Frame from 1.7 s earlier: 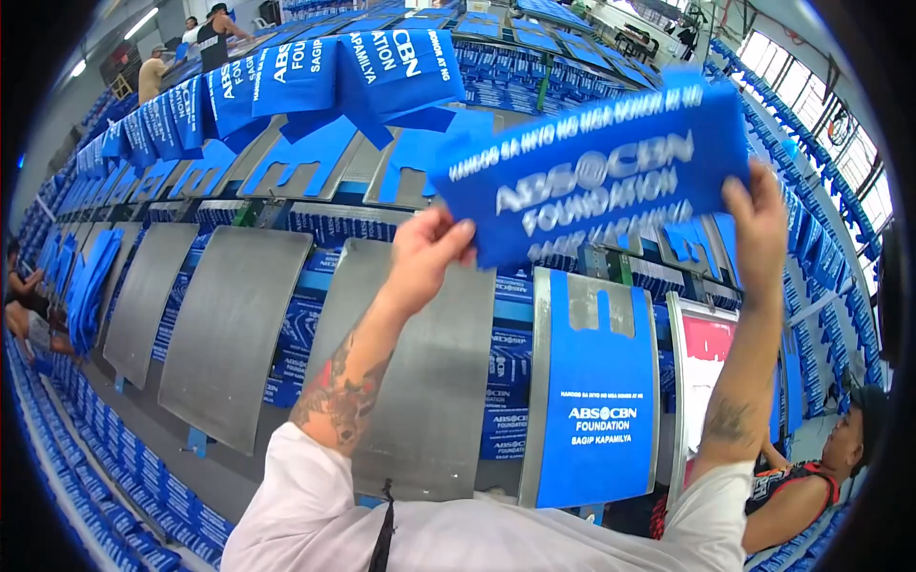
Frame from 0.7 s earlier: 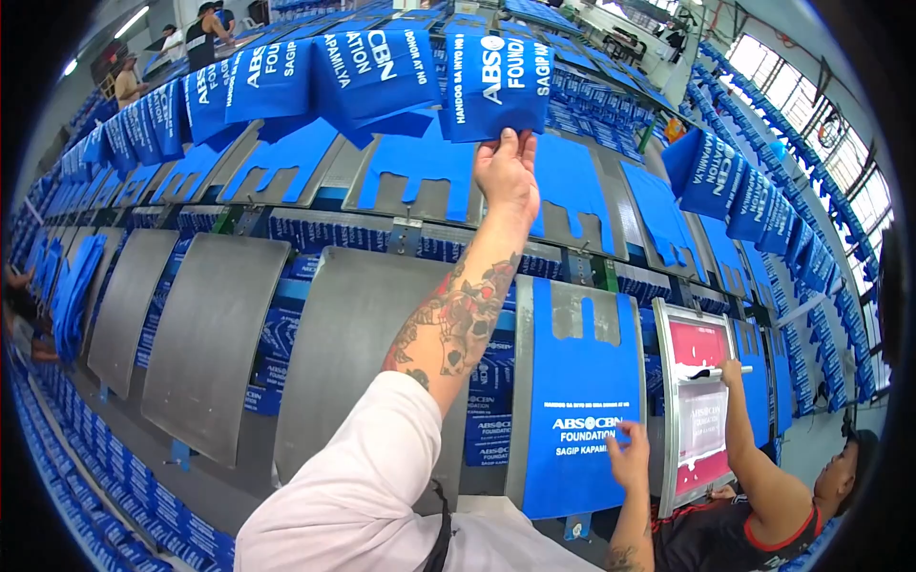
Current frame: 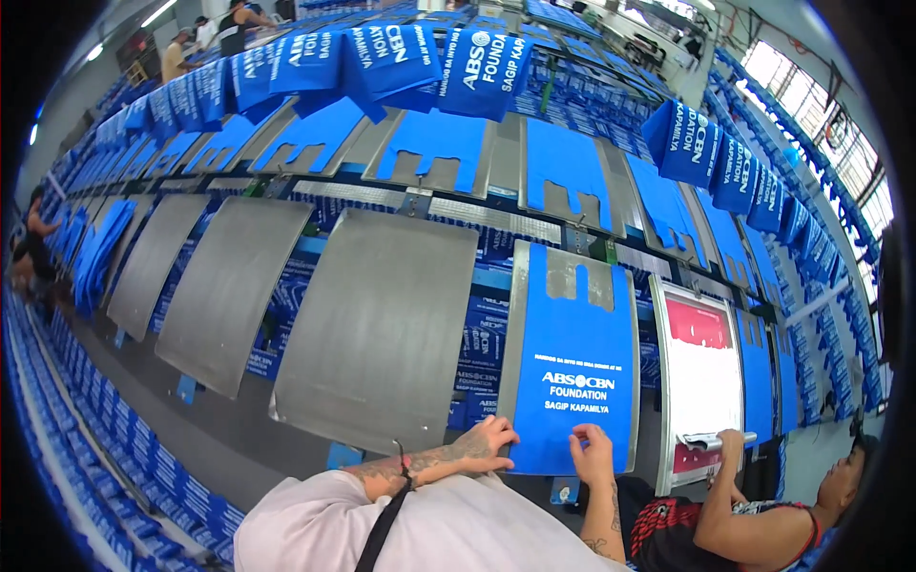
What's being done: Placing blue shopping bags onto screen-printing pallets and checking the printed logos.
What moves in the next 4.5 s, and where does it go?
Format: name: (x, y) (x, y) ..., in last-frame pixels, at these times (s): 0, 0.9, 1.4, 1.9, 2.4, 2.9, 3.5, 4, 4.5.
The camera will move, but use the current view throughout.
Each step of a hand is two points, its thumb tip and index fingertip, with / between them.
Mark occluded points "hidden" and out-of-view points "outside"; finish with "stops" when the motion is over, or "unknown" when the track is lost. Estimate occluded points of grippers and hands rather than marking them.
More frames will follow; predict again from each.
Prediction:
left hand: (510, 462)/(515, 441) (495, 432)/(488, 406) (439, 311)/(433, 293) (439, 315)/(432, 297) (439, 313)/(433, 296) (439, 311)/(432, 295) (429, 307)/(425, 300) (515, 475)/(524, 454) (531, 423)/(534, 420)
right hand: (575, 438)/(579, 432) (574, 443)/(575, 441) (533, 239)/(539, 231) (495, 109)/(513, 103) (521, 99)/(534, 100) (536, 165)/(549, 157) (618, 449)/(621, 446) (606, 484)/(608, 478) (634, 439)/(636, 433)

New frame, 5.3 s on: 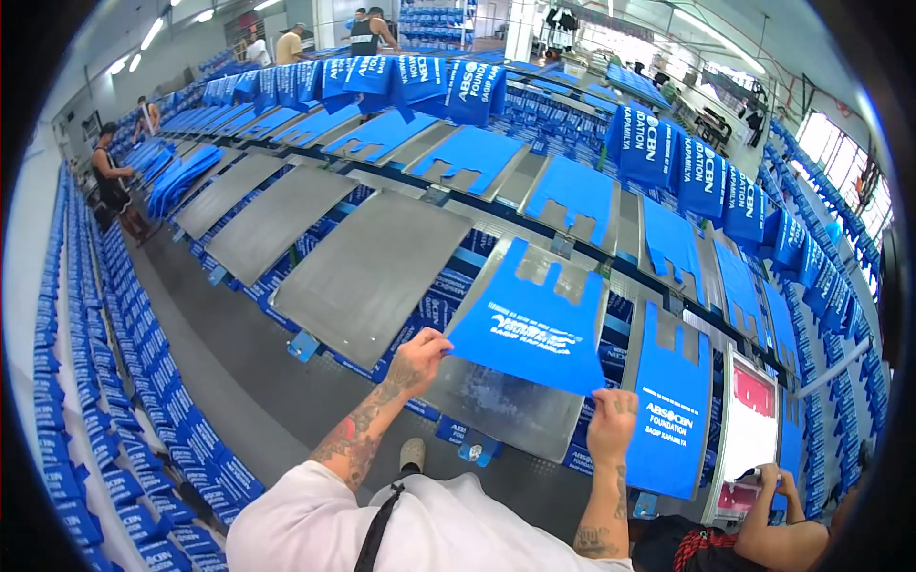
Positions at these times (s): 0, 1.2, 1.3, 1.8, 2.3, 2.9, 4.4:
blue printed shopping bag: (532, 320) (500, 401) (498, 403) (502, 406) (533, 340) (536, 318) (474, 402)
left hand: (442, 354)/(448, 349) (430, 417)/(442, 410) (434, 398)/(447, 398) (448, 364)/(448, 368) (453, 294)/(455, 282) (444, 295)/(450, 285) (417, 405)/(416, 395)
right hand: (599, 402)/(597, 397) (560, 455)/(552, 442) (568, 433)/(558, 430) (573, 394)/(566, 395) (619, 345)/(635, 317) (613, 350)/(621, 335) (540, 427)/(538, 423)

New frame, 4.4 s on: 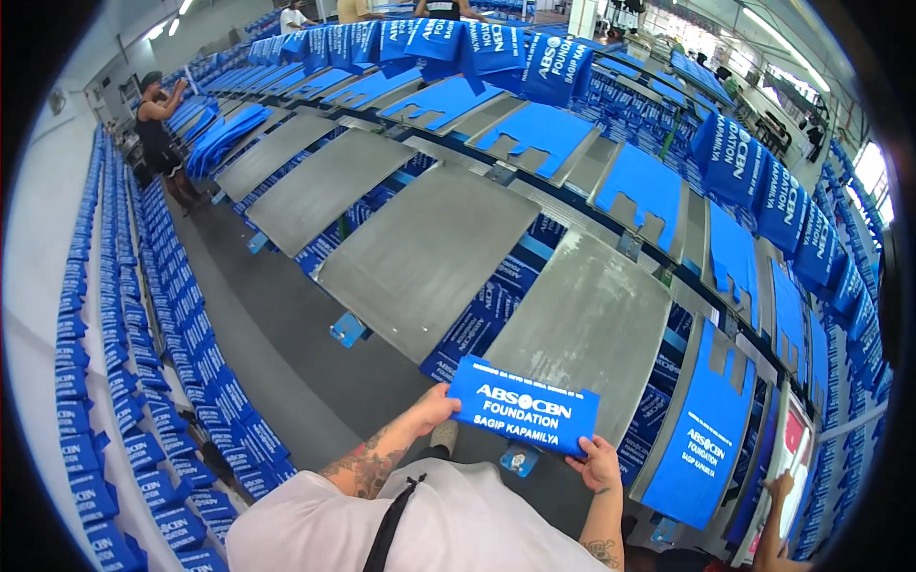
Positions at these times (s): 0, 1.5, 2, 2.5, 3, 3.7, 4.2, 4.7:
blue printed shopping bag: (522, 406) (618, 94) stops
blue printed shopping bag: (708, 429) (708, 429) (708, 429) (708, 429) (708, 429) (707, 432) (724, 445) (681, 455)
left hand: (463, 403)/(462, 390) (598, 120)/(598, 121) (597, 169)/(593, 168) (575, 474)/(576, 462) (631, 512)/(647, 497) (673, 475)/(674, 475) (692, 512)/(691, 511) (641, 520)/(627, 499)
right hand: (583, 439)/(581, 434) (581, 392)/(601, 379) (580, 389)/(598, 379) (615, 440)/(616, 435) (668, 541)/(667, 538) (715, 511)/(720, 500) (740, 513)/(749, 506) (707, 509)/(709, 497)

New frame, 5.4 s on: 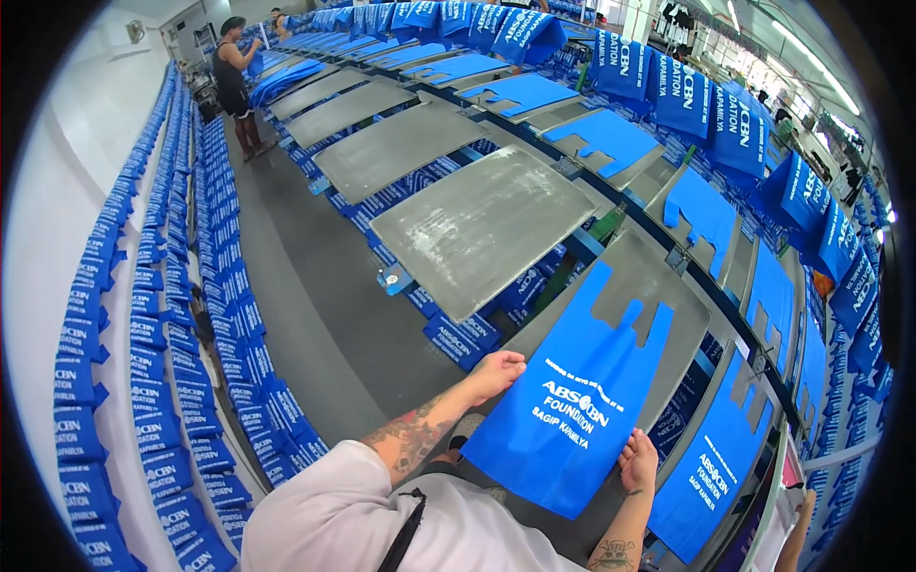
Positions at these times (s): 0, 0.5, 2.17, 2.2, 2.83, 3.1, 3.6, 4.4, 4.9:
blue printed shopping bag: (572, 396) (575, 381) (552, 395) (552, 396) (580, 413) (613, 380) (602, 360) (573, 372) (542, 393)
left hand: (525, 366)/(523, 358) (524, 340)/(525, 323) (515, 334)/(520, 342) (515, 333)/(519, 339) (534, 346)/(545, 318) (565, 297)/(573, 290) (514, 345)/(533, 339) (514, 351)/(498, 352) (481, 373)/(482, 361)
right hand: (640, 431)/(629, 430) (671, 420)/(665, 418) (630, 407)/(621, 409) (636, 408)/(628, 409) (674, 438)/(689, 420) (721, 393)/(725, 383) (667, 435)/(673, 419) (631, 416)/(634, 421) (598, 437)/(606, 437)

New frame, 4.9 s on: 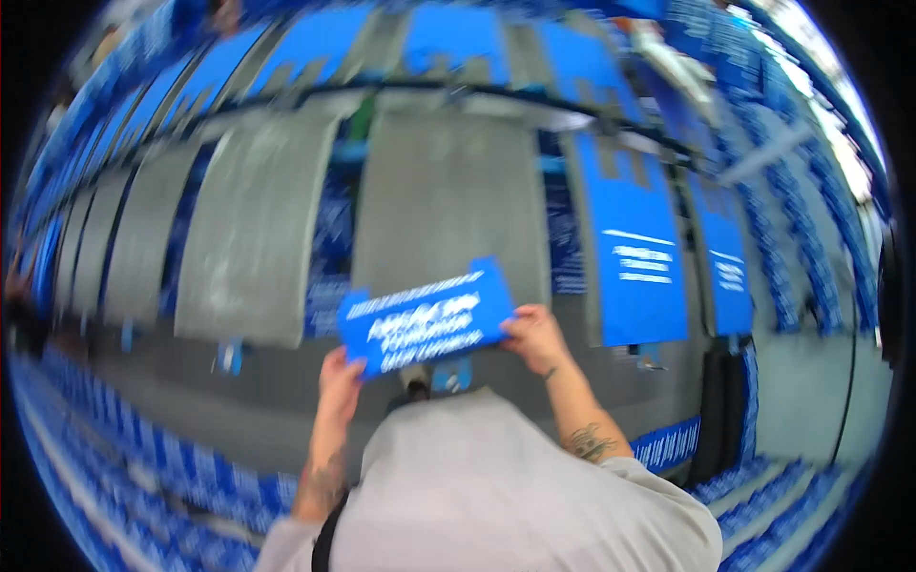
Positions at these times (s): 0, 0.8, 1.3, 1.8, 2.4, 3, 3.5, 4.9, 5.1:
blue printed shopping bag: (426, 320) (616, 352) (675, 325) (715, 277) (794, 227) (834, 170) (800, 128) stops
left hand: (361, 361)/(353, 348) (520, 353)/(515, 327) (584, 330)/(583, 319) (645, 279)/(645, 272) (776, 196)/(779, 190) unknown
right hand: (506, 321)/(514, 312) (650, 360)/(648, 347) (695, 329)/(694, 312) (715, 281)/(713, 272) (762, 244)/(758, 242) (804, 179)/(800, 175) (776, 125)/(771, 124) (661, 347)/(663, 332) (661, 343)/(667, 324)

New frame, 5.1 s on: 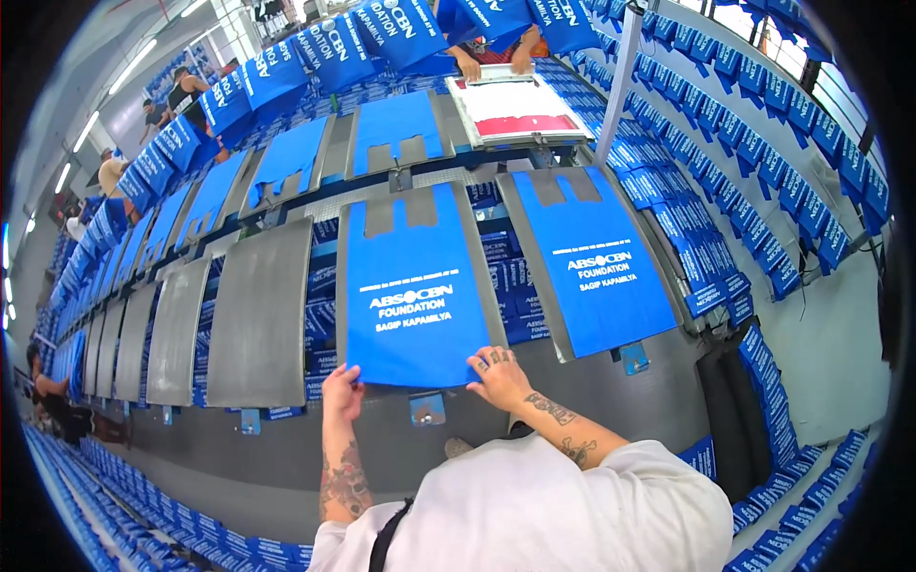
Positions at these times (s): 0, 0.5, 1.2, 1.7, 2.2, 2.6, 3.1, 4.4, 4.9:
blue printed shopping bag: (411, 293) (410, 292) (425, 312) (445, 350) (444, 332) (418, 279) (413, 284) (440, 354) (435, 363)
left hand: (356, 367)/(353, 362) (347, 337)/(353, 334) (382, 394)/(382, 388) (370, 359)/(382, 358) (355, 341)/(357, 339) (328, 287)/(312, 267) (338, 339)/(335, 331) (389, 400)/(379, 397) (374, 392)/(372, 388)
right hand: (472, 386)/(472, 363) (484, 363)/(480, 356) (508, 362)/(515, 344) (507, 329)/(501, 328) (522, 274)/(520, 269) (496, 227)/(497, 196) (519, 264)/(511, 253) (505, 328)/(513, 325) (501, 340)/(495, 337)

